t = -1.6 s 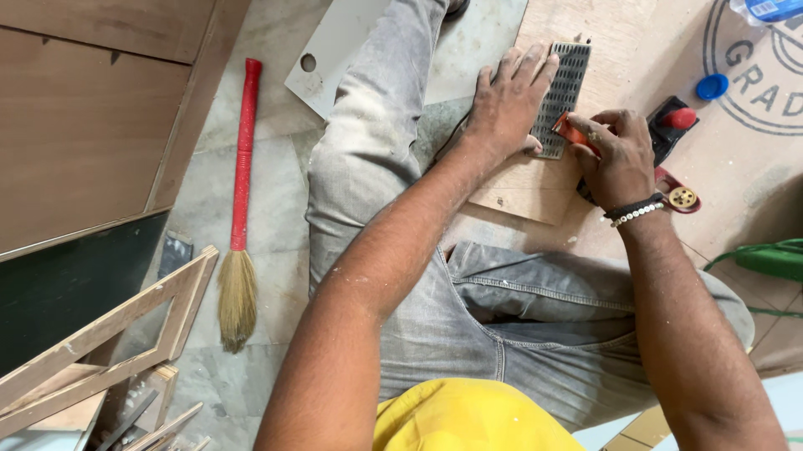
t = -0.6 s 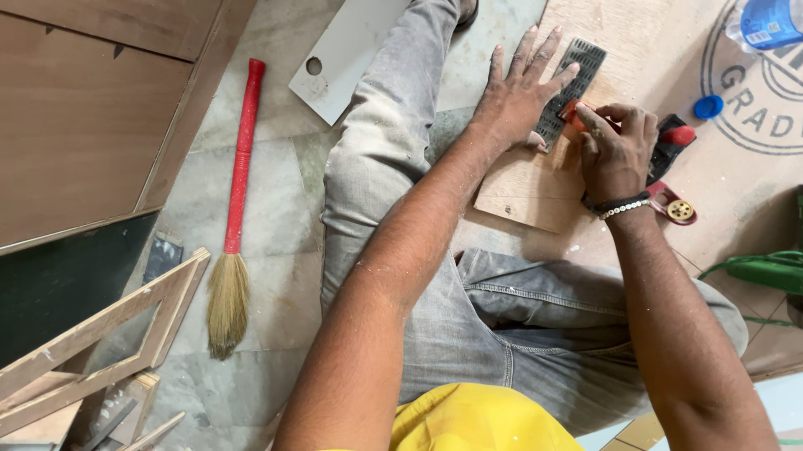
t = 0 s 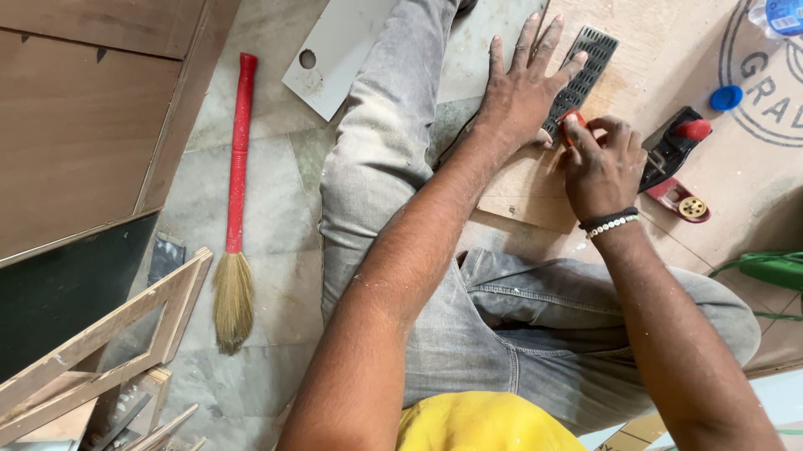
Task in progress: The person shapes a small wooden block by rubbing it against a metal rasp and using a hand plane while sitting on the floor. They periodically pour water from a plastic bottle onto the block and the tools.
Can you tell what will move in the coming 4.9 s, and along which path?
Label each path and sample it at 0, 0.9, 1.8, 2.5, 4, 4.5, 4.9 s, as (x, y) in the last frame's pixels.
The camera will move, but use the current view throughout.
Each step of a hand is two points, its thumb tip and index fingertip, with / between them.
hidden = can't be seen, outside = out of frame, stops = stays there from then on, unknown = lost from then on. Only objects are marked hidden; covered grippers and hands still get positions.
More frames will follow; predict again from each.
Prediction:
dark grey slotted rasp plate: (575, 85) (605, 85) stops
small orange-red plane blade: (573, 127) (590, 98) (607, 65) (589, 109) (619, 40) (581, 83) (583, 96)
left hand: (545, 119)/(588, 48) (555, 186)/(566, 98) (571, 168)/(585, 67) (549, 192)/(573, 92) (561, 147)/(587, 51) (551, 141)/(566, 77) (551, 173)/(572, 83)
right hand: (575, 157)/(570, 131) (597, 116)/(580, 101) (606, 99)/(593, 84) (595, 121)/(580, 107) (607, 87)/(593, 68) (584, 93)/(582, 72) (586, 111)/(578, 86)

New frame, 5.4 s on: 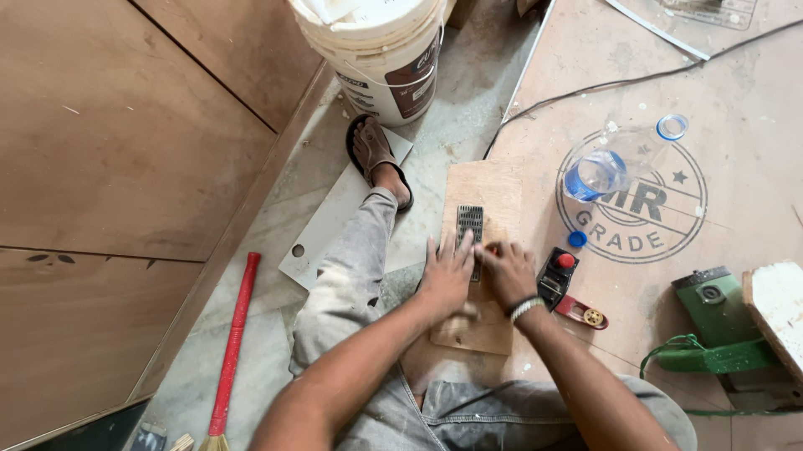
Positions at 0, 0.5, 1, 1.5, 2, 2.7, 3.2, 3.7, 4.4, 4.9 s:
small orange-red plane blade: (482, 252) (485, 240) (482, 237) (484, 239) (485, 239) (484, 246) (482, 249) (491, 236) (488, 263) (488, 247)

